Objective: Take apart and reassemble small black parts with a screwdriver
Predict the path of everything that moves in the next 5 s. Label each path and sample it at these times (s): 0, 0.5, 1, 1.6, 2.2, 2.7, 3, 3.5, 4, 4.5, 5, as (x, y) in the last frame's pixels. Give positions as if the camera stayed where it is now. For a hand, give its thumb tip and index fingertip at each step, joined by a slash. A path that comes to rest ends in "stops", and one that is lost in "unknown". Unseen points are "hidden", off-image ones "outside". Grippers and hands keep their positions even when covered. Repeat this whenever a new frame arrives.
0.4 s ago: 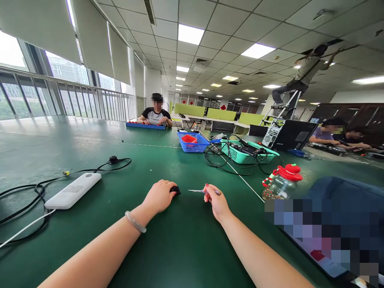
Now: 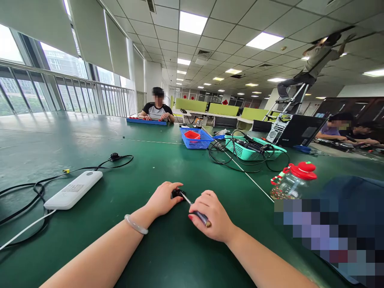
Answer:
small screwdriver with clear handle: (196, 210) (193, 216) (192, 216) (192, 215) (192, 215) (191, 214) stops
right hand: (192, 213)/(191, 214) (189, 219)/(190, 221) (188, 220)/(190, 222) (189, 217)/(190, 219) (189, 218)/(189, 220) (190, 217)/(187, 218) (190, 218)/(185, 217) (190, 217)/(185, 214) (190, 216)/(184, 213) (190, 215)/(184, 211) (192, 213)/(187, 212)

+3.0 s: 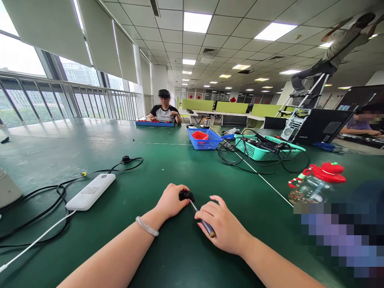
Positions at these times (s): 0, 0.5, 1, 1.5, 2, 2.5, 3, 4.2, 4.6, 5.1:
small screwdriver with clear handle: (202, 218) (202, 216) (202, 217) (203, 216) (203, 216) (204, 217) (203, 216) (205, 212) (205, 210) (208, 209)
right hand: (201, 222)/(197, 221) (201, 221)/(196, 218) (201, 220)/(195, 217) (201, 219)/(195, 215) (203, 217)/(199, 217) (203, 217)/(199, 218) (204, 218)/(199, 218) (205, 214)/(201, 215) (205, 211)/(201, 212) (208, 209)/(203, 211)

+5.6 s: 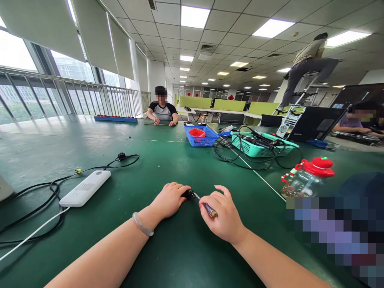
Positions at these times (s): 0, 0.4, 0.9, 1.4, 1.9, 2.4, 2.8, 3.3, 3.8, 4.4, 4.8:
small screwdriver with clear handle: (205, 205) (205, 207) (204, 206) (203, 202) (201, 205) (223, 187) (226, 192) (222, 190) (210, 199) (216, 195) (214, 195)
small black insert with metal contacts: hidden (204, 195) (204, 195) (204, 195) (204, 195) (204, 195) (204, 195) (198, 194) (192, 199) stops
left hand: (185, 198)/(191, 189) (185, 198)/(191, 189) (184, 197)/(191, 189) (188, 199)/(192, 191) (185, 195)/(191, 192) (174, 184)/(182, 179) (174, 186)/(176, 190) (188, 195)/(190, 186) (191, 201)/(193, 190) (192, 202)/(192, 199) (193, 207)/(195, 195)
right hand: (204, 203)/(202, 207) (204, 206)/(201, 210) (203, 205)/(200, 208) (203, 203)/(201, 204) (202, 207)/(198, 206) (227, 181)/(225, 188) (228, 183)/(229, 194) (224, 184)/(222, 193) (210, 195)/(209, 201) (217, 189)/(216, 196) (216, 189)/(215, 197)

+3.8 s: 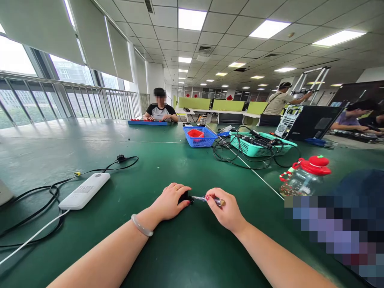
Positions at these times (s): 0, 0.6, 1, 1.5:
left hand: (190, 201)/(192, 190) (191, 203)/(191, 199) (192, 207)/(194, 195) (193, 210)/(194, 195)
right hand: (208, 195)/(207, 201) (215, 189)/(214, 196) stops

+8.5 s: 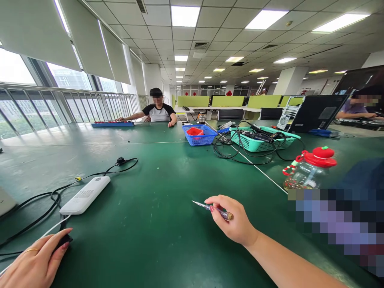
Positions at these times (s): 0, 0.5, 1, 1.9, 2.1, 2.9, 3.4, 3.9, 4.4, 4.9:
small screwdriver with clear handle: (214, 210) (213, 209) (212, 210) (204, 207) (204, 219) (200, 225) (199, 225) (200, 220) (203, 211) (210, 197)
black plastic housing: hidden hidden (136, 250) (184, 201) stops
right hand: (213, 207)/(206, 206) (212, 207)/(206, 207) (211, 208)/(205, 209) (204, 213)/(199, 212) (203, 225)/(198, 224) (202, 229)/(195, 228) (203, 232)/(196, 230) (200, 221)/(196, 222) (204, 213)/(198, 214) (208, 195)/(204, 198)

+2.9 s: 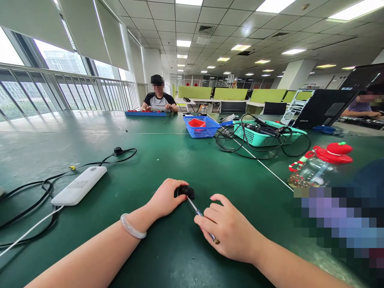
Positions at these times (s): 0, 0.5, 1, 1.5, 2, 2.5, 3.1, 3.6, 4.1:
small screwdriver with clear handle: (203, 220) (202, 220) (204, 215) (207, 206) (214, 191) (216, 196) (204, 214) (212, 208) (212, 204)
left hand: (185, 196)/(189, 186) (186, 196)/(189, 187) (186, 196)/(189, 187) (187, 197)/(188, 186) (186, 200)/(190, 187) (187, 201)/(190, 187) (189, 204)/(192, 187) stops
right hand: (205, 224)/(198, 223) (206, 227)/(198, 225) (203, 216)/(199, 217) (208, 209)/(201, 209) (213, 189)/(208, 192) (215, 190)/(211, 198) (204, 213)/(198, 218) (209, 208)/(203, 211) (209, 203)/(203, 207)

